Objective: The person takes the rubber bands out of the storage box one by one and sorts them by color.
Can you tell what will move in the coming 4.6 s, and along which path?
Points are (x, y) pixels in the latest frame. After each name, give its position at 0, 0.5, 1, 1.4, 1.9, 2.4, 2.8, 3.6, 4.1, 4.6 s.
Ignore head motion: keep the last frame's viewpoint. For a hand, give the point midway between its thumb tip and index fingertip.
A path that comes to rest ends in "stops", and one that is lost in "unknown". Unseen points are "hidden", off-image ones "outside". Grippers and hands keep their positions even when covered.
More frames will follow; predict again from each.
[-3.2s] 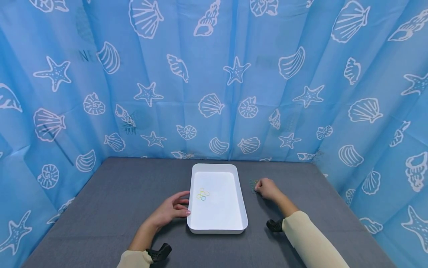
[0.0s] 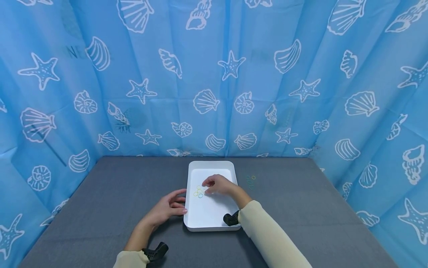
yellow rubber band: (204, 191) (204, 191) (204, 190) (204, 191) (204, 191) (205, 191) (205, 191) (205, 191) (209, 184) (223, 178)
right hand: (207, 190) (209, 192) (209, 191) (208, 190) (210, 192) (209, 191) (210, 191) (210, 191) (214, 183) (227, 177)

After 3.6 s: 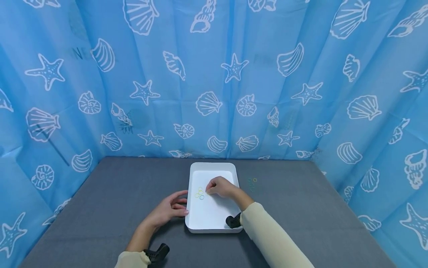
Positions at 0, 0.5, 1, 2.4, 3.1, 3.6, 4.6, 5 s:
yellow rubber band: (207, 192) (211, 186) (224, 179) (255, 183) stops
right hand: (211, 192) (216, 185) (229, 179) (260, 184) (260, 184) (261, 183) (262, 180) (255, 173)

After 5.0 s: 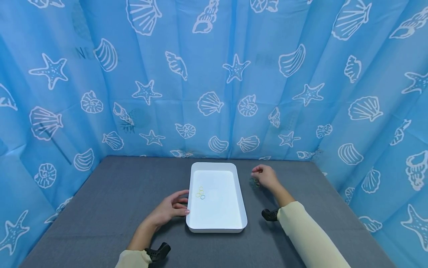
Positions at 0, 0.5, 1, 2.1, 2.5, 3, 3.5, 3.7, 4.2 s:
right hand: (256, 174) (239, 167) (222, 171) (206, 186) stops

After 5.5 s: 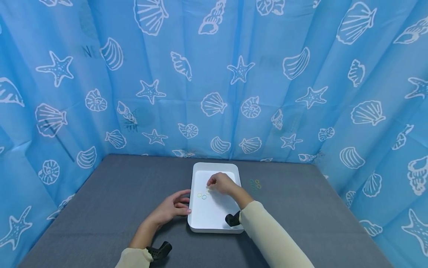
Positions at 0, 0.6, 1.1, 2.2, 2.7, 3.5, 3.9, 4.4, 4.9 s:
yellow rubber band: (208, 188) (209, 189) (210, 189) (223, 179) (237, 182) (259, 194) (261, 191) stops
right hand: (213, 188) (213, 188) (214, 189) (227, 178) (242, 180) (264, 191) stops

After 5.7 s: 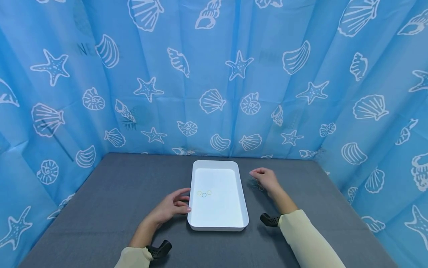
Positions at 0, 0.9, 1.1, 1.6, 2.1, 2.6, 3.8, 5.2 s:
yellow rubber band: (209, 192) (209, 192) (209, 192) (209, 192) (209, 193) (210, 194) (218, 185) (254, 197)
right hand: (255, 173) (220, 178) (216, 183) (213, 192) (215, 195) (216, 195) (223, 185) (260, 194)

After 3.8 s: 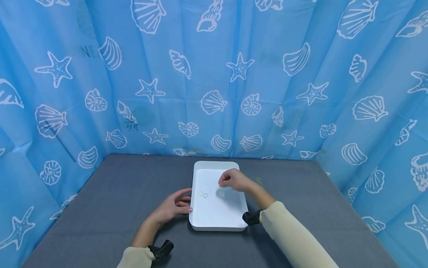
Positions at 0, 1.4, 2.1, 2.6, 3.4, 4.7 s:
yellow rubber band: (219, 185) (255, 197) (264, 194) (263, 193) (264, 193) hidden
right hand: (224, 185) (261, 194) (269, 193) (269, 192) (269, 188) (232, 171)

